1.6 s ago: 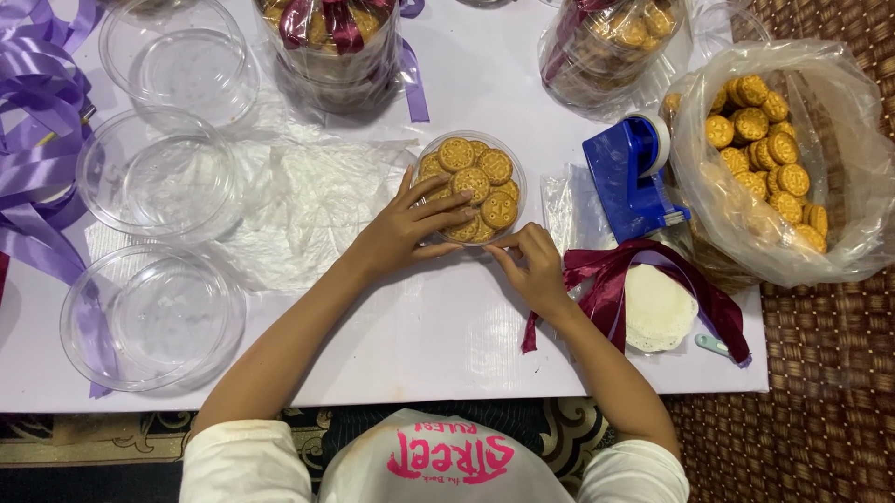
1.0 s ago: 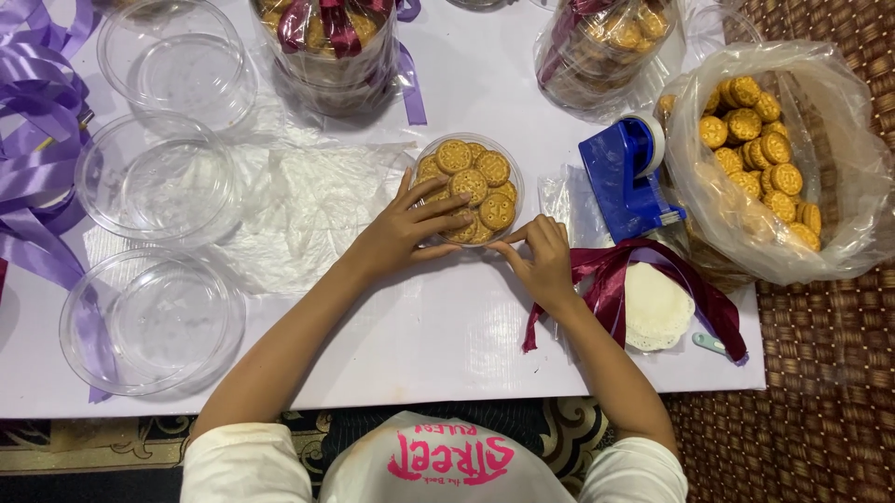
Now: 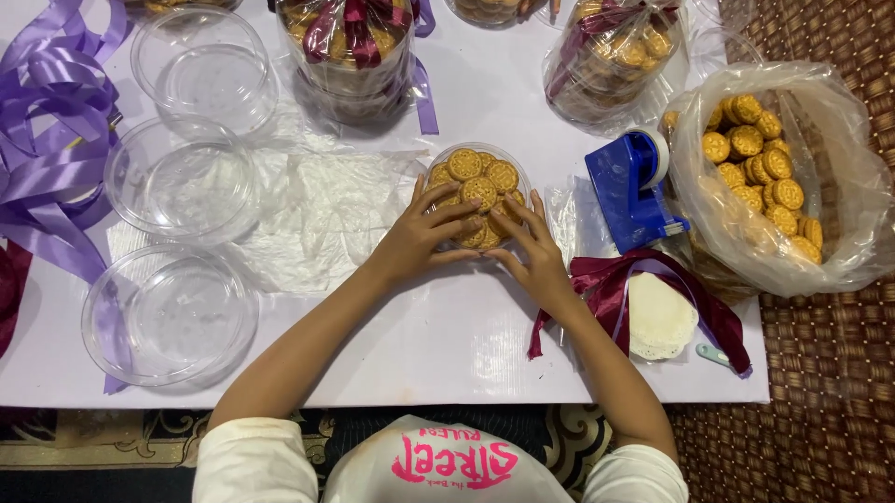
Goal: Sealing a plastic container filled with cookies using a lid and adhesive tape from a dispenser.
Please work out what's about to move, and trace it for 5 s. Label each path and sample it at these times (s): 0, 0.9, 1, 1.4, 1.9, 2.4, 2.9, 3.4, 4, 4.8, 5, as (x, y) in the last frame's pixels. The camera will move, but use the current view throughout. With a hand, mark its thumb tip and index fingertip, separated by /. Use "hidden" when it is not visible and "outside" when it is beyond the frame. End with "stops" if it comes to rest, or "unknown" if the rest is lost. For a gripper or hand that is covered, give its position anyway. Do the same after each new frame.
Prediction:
round clear lidded container of cookies: (475, 197) (476, 199) (476, 199) (477, 200) (480, 199) (488, 197) (488, 197) (490, 196) (494, 196) stops
left hand: (477, 261)/(478, 227) (464, 258)/(479, 230) (462, 259)/(480, 228) (461, 260)/(479, 226) (469, 261)/(492, 230) (460, 255)/(480, 227) (485, 259)/(492, 230) (487, 256)/(496, 226) stops
right hand: (487, 259)/(492, 215) (505, 251)/(493, 223) (507, 252)/(493, 224) (507, 256)/(498, 226) (676, 214)/(674, 203) (668, 217)/(675, 221) (672, 216)/(678, 226) (680, 223)/(678, 230) (687, 248)/(684, 254) (685, 254)/(682, 261) (684, 255)/(680, 261)

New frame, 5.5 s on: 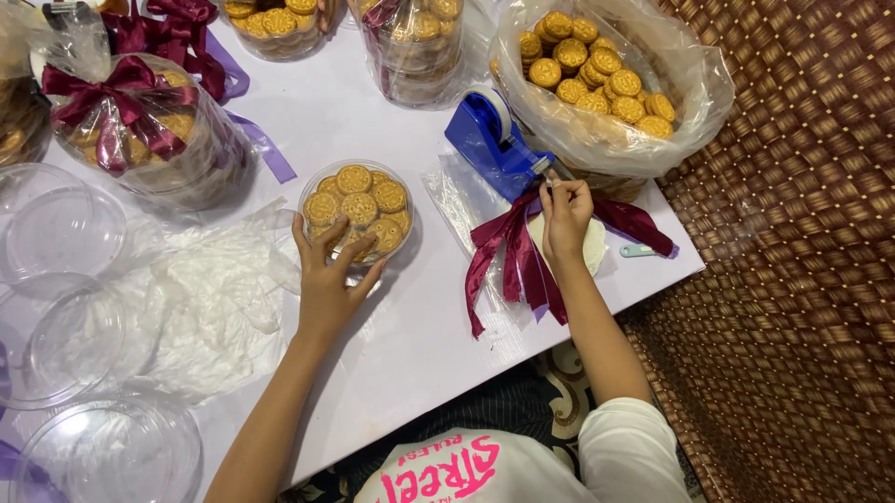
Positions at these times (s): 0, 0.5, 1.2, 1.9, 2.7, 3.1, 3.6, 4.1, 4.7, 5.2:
strip of clear tape: hidden hidden hidden (547, 176) (556, 198) (433, 241) (373, 269) (378, 272) (382, 277) (377, 280)
left hand: (382, 267)/(374, 238) (380, 267)/(374, 238) (382, 267)/(372, 239) (380, 268)/(372, 240) (378, 274)/(370, 243) (373, 277)/(366, 247) (352, 282)/(360, 251) (366, 276)/(358, 250) (346, 281)/(351, 256) (372, 289)/(352, 260)
right hand: (558, 183)/(559, 189) (554, 178)/(558, 188) (554, 182)/(558, 189) (555, 182)/(560, 188) (551, 189)/(556, 192) (438, 249)/(443, 241) (394, 274)/(396, 265) (397, 280)/(398, 270) (400, 280)/(401, 269) (390, 281)/(391, 270)

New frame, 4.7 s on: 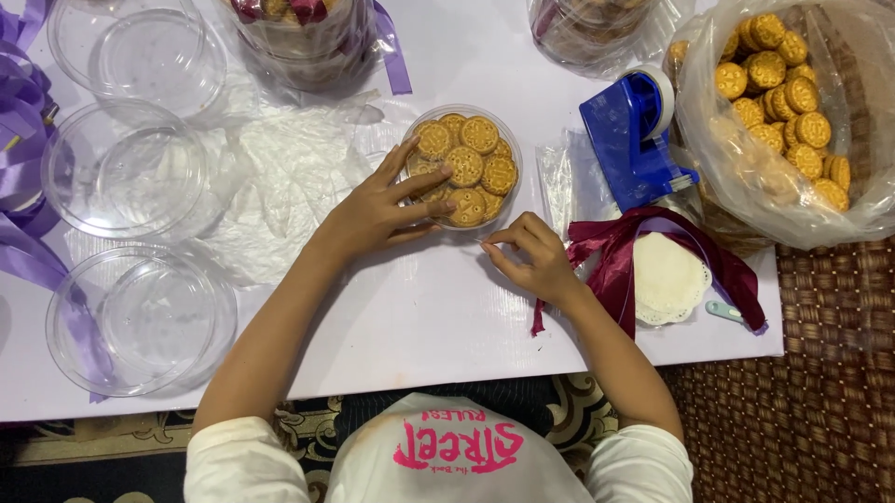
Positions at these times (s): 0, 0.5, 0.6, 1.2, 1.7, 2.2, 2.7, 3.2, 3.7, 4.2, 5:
left hand: (433, 231)/(451, 209) (458, 251)/(450, 212) (458, 251)/(455, 211) (460, 253)/(472, 204) (460, 243)/(469, 205) (460, 245)/(467, 210) (459, 245)/(466, 214) (458, 243)/(468, 214) (459, 243)/(468, 218) (457, 244)/(467, 219) (459, 240)/(470, 211)
right hand: (486, 251)/(492, 240) (476, 248)/(481, 238) (475, 247)/(481, 236) (476, 245)/(479, 235) (478, 242)/(484, 234) (480, 238)/(494, 234) (478, 239)/(496, 234) (479, 235)/(502, 232) (482, 236)/(514, 227) (497, 225)/(525, 223) (498, 228)/(518, 223)

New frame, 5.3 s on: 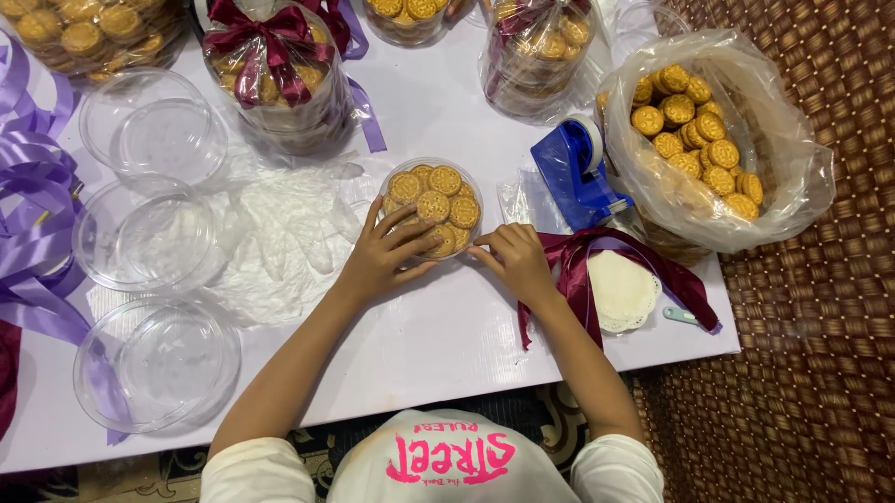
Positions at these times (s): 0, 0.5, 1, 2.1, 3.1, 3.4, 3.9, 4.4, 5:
strip of clear tape: hidden hidden hidden hidden (627, 223) (627, 223) (630, 223) (640, 231) (558, 232)
left hand: (432, 266)/(438, 241) (435, 264)/(439, 240) (436, 267)/(441, 243) (437, 265)/(445, 241) (437, 262)/(447, 239) (437, 263)/(447, 239) (437, 264)/(447, 240) (436, 266)/(442, 240) (455, 263)/(459, 228)
right hand: (469, 253)/(483, 245) (602, 221)/(603, 208) (614, 195)/(622, 198) (623, 205)/(625, 208) (631, 237)/(634, 241) (629, 236)/(631, 240) (626, 236)/(636, 240) (655, 247)/(652, 249) (551, 240)/(557, 233)

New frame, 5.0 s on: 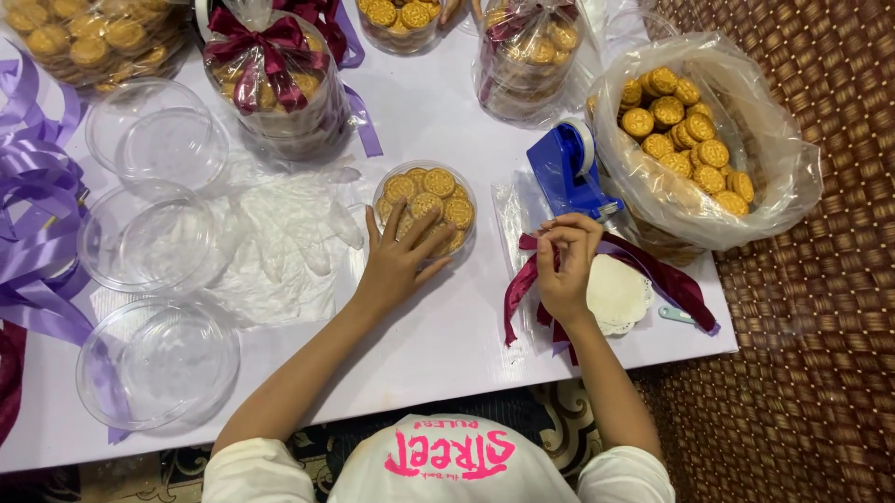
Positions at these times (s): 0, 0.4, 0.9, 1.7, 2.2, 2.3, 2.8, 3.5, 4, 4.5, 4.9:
strip of clear tape: (548, 231) (497, 217) (475, 250) (438, 271) (435, 268) (435, 268) (435, 269) (436, 262) stops
left hand: (449, 263)/(451, 229) (421, 268)/(439, 238) (433, 266)/(435, 242) (426, 283)/(427, 227) (425, 275)/(425, 224) (425, 277)/(426, 224) (428, 279)/(425, 223) (427, 271)/(429, 227) (427, 269)/(430, 233) stops
right hand: (541, 239)/(547, 232) (493, 231)/(497, 224) (474, 258)/(482, 251) (450, 278)/(460, 264) (448, 276)/(456, 261) (446, 276)/(456, 261) (444, 278)/(453, 261) (448, 265)/(458, 254) (450, 260)/(460, 251) stops

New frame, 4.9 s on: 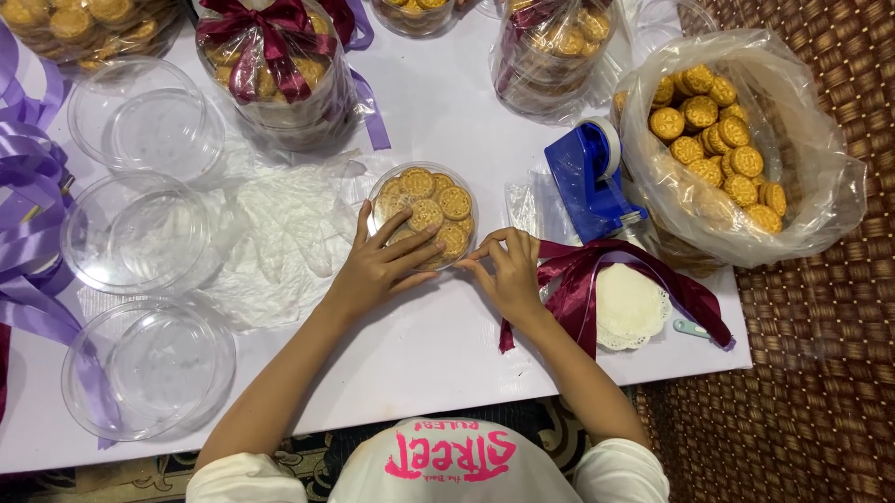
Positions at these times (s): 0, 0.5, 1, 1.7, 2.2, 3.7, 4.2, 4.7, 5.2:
left hand: (434, 283)/(441, 248) (434, 283)/(441, 249) (434, 283)/(441, 250) (433, 283)/(440, 251) (433, 281)/(440, 251) (437, 282)/(443, 253) (437, 283)/(443, 252) (438, 282)/(444, 253) (452, 284)/(407, 230)
right hand: (459, 267)/(476, 256) (459, 267)/(476, 253) (462, 265)/(480, 252) (466, 259)/(484, 248) (477, 248)/(486, 239) (585, 179)/(632, 112) (586, 169)/(641, 104) (579, 173)/(637, 106) (497, 214)/(506, 174)

